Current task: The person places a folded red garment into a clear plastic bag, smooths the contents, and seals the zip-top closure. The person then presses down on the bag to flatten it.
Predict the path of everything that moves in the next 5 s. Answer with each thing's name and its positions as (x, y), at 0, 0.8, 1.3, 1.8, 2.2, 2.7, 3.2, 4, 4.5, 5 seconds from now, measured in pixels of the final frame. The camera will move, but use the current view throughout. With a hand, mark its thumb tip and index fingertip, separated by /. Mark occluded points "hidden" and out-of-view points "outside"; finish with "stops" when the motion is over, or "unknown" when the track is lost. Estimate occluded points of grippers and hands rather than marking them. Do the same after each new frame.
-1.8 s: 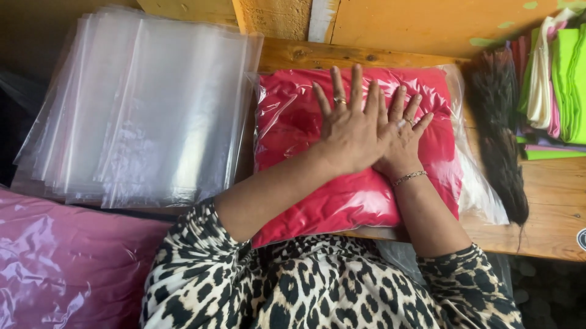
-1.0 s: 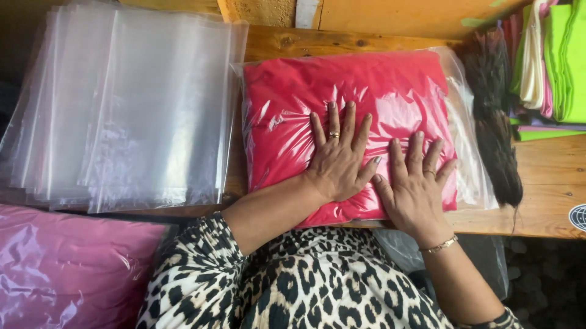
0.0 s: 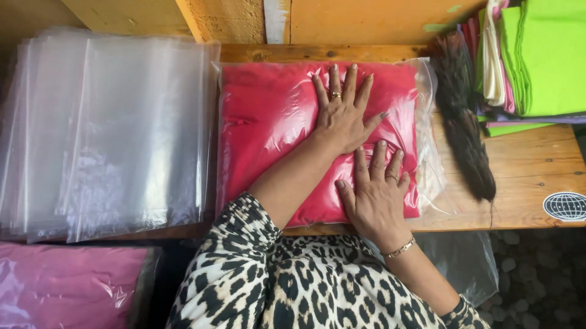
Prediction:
left hand: (387, 112)/(370, 73) (371, 108)/(363, 75) (370, 92)/(361, 61) (400, 67)/(380, 56) (389, 73)/(384, 64) (415, 77)/(409, 53) (428, 66)/(417, 65) (425, 60)/(419, 69) (423, 83)/(428, 73) (428, 58)/(434, 62)
right hand: (339, 179)/(361, 146) (364, 103)/(378, 81) (362, 109)/(377, 79) (358, 113)/(368, 89) (393, 95)/(395, 83) (432, 79)/(443, 75) (427, 79)/(432, 73) (414, 87)/(411, 88) (413, 96)/(402, 93) (430, 77)/(424, 96)

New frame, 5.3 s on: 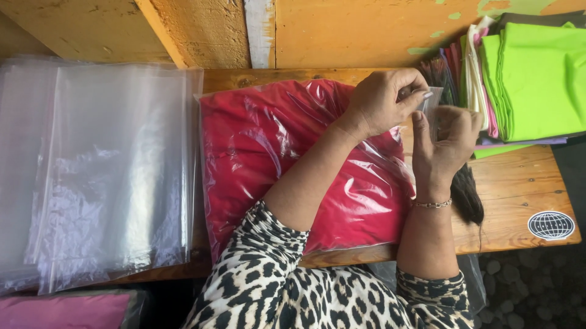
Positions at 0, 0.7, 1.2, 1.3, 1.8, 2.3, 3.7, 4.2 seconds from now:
left hand: (425, 95)/(425, 98) (424, 106)/(426, 108) (420, 113)/(421, 110) (418, 113)/(420, 109) (411, 119)/(415, 119) (422, 121)/(417, 121) (425, 92)/(421, 98) (428, 100)/(423, 103)
right hand: (419, 109)/(434, 109) (421, 113)/(417, 118) (421, 112)/(421, 115) (421, 111)/(422, 114) (425, 115)/(431, 121) (431, 115)/(437, 113) (416, 122)/(438, 107) (422, 117)/(424, 120)

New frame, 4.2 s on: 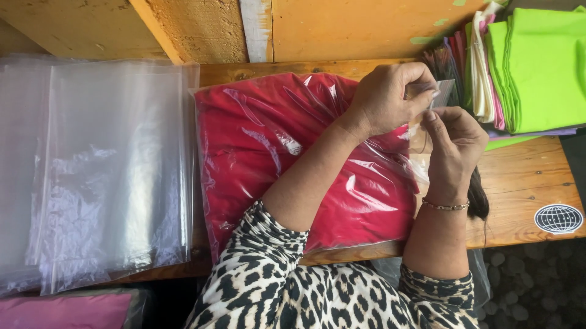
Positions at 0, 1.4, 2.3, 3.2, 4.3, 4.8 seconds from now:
left hand: (433, 94)/(427, 96) (425, 85)/(406, 96) (421, 101)/(416, 97) (412, 85)/(404, 83) (426, 97)/(416, 92) (432, 97)/(411, 100)
right hand: (426, 111)/(429, 114) (418, 115)/(424, 124) (422, 115)/(423, 120) (418, 120)/(424, 133) (419, 120)/(423, 125) (421, 121)/(428, 116)

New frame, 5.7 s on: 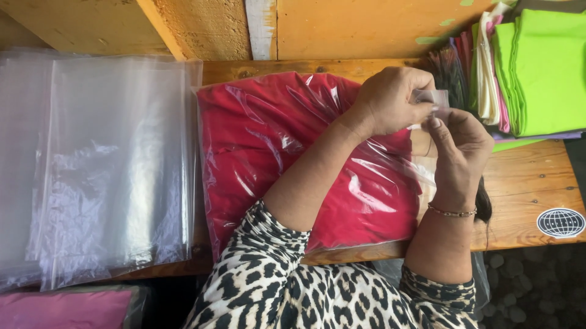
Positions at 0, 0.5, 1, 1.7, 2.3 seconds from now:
left hand: (432, 107)/(412, 105) (432, 94)/(413, 97) (427, 92)/(417, 96) (428, 101)/(422, 103) (416, 99)/(411, 97)
right hand: (431, 120)/(436, 114) (422, 122)/(428, 123) (422, 122)/(426, 124) (426, 122)/(428, 122) (419, 126)/(427, 128)

